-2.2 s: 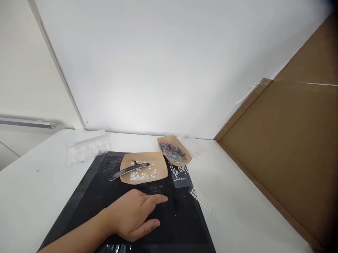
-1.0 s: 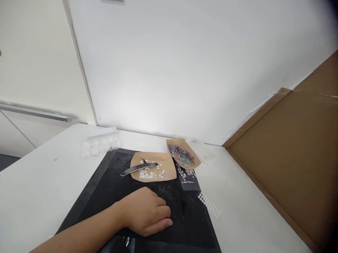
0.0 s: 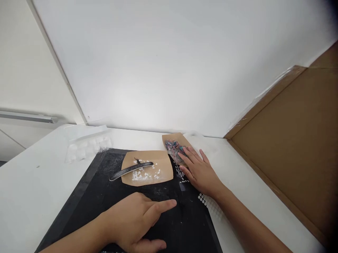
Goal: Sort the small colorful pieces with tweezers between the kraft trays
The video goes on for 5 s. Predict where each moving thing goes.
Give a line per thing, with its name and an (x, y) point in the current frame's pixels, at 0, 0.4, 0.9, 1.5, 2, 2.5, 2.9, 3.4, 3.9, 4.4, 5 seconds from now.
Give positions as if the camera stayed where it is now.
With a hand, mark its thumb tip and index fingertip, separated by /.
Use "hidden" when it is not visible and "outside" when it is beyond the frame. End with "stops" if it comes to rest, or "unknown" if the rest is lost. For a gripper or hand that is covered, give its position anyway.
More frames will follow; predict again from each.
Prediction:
kraft tray of colorful pieces: (176, 146) (182, 149) (187, 157) (189, 161) stops
left hand: (165, 244)/(176, 203) (162, 240)/(175, 203) (161, 236)/(175, 204) (160, 235)/(174, 203) (160, 232)/(173, 202) (160, 230)/(172, 201) (159, 230)/(172, 200) (159, 229)/(172, 200) (159, 227)/(173, 199) (159, 227)/(172, 196) (156, 194)/(166, 190)
right hand: (182, 167)/(179, 153) (186, 165)/(181, 159) (184, 171)/(182, 170) (189, 161)/(188, 157) (190, 160)/(191, 156) (193, 158)/(193, 153) (191, 159)/(190, 153) (191, 161)/(189, 158) (194, 158)/(190, 156) (192, 158)/(191, 156) (176, 185)/(180, 177)

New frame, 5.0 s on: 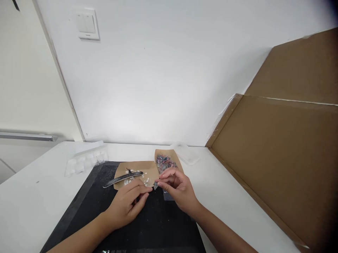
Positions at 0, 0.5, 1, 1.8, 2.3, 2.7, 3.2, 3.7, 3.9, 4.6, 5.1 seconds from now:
small teal nail tip: (156, 184) (152, 194) (149, 190) (153, 203) (156, 212) stops
small translucent nail tip: (155, 188) (154, 189) (154, 193) (155, 191) (154, 190) (153, 191) (153, 191) (153, 196) (154, 198) (151, 189) (152, 192)
left hand: (145, 195)/(153, 190) (148, 198)/(154, 190) (146, 190)/(148, 191) (148, 202)/(150, 202) (149, 201)/(155, 194) (149, 199)/(155, 195) (146, 195)/(152, 193) (147, 200)/(153, 198) (148, 202)/(156, 200) (144, 194)/(150, 191) (146, 196)/(152, 195)
right hand: (160, 184)/(164, 178) (156, 194)/(160, 186) (158, 190)/(162, 184) (158, 188)/(162, 183) (156, 189)/(160, 183) (156, 191)/(160, 185) (161, 180)/(159, 183) (172, 175)/(162, 174) (169, 179)/(162, 180) (161, 186)/(153, 182) (154, 195)/(150, 188)

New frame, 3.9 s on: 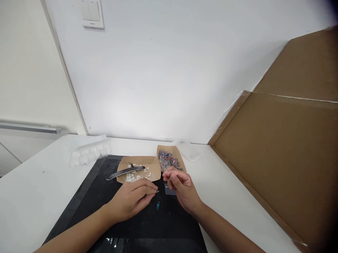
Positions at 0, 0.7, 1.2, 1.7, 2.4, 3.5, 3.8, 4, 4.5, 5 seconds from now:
small translucent nail tip: (157, 191) (154, 183) (155, 185) (154, 187) (155, 185) (156, 190) (156, 186) (155, 187) (157, 176) (164, 170)
left hand: (151, 195)/(158, 194) (146, 187)/(153, 185) (149, 189)/(155, 189) (150, 187)/(153, 191) (154, 189)/(156, 185) (154, 194)/(158, 189) (152, 190)/(157, 187) (152, 188)/(156, 186) (131, 167)/(133, 150) (130, 167)/(130, 167)
right hand: (172, 174)/(165, 175) (164, 181)/(155, 177) (157, 189)/(153, 182) (155, 193)/(152, 183) (158, 186)/(157, 183) (158, 188)/(157, 183) (158, 186)/(158, 185) (156, 189)/(158, 187) (166, 176)/(167, 180) (165, 174)/(165, 169)

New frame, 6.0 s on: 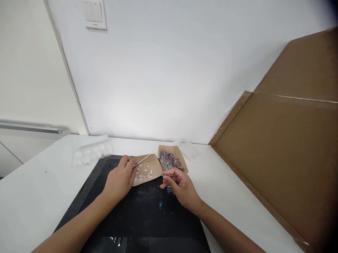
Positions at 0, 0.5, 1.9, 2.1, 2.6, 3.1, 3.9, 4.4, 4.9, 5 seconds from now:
curved black nail file: (135, 166) (145, 173) (152, 182) (152, 182) (149, 179) (148, 179) (149, 181) (148, 179) stops
small translucent nail tip: (163, 175) (160, 179) (160, 180) (161, 177) (156, 176) (156, 176) (158, 173) (154, 176) (154, 175) (157, 172)
left hand: (136, 166)/(136, 166) (147, 175)/(150, 167) (153, 185)/(159, 178) (153, 186)/(160, 179) (153, 179)/(157, 177) (151, 180)/(156, 176) (152, 181)/(156, 179) (152, 179)/(154, 179) (151, 178)/(151, 181) (151, 178)/(151, 181)
right hand: (164, 175)/(163, 175) (163, 182)/(161, 178) (163, 179)/(160, 177) (164, 177)/(161, 176) (160, 175)/(157, 174) (159, 175)/(158, 175) (160, 174)/(160, 178) (157, 176)/(158, 180) (157, 175)/(158, 179) (158, 173)/(159, 177)

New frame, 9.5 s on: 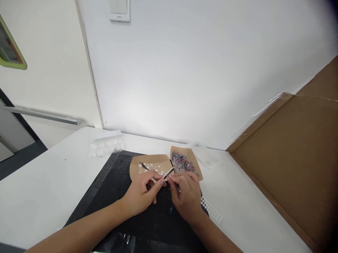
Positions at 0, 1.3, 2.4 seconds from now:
small translucent nail tip: (167, 179) (171, 179) (174, 175)
left hand: (164, 180)/(164, 184) (165, 184)/(165, 176) (164, 183)/(165, 176)

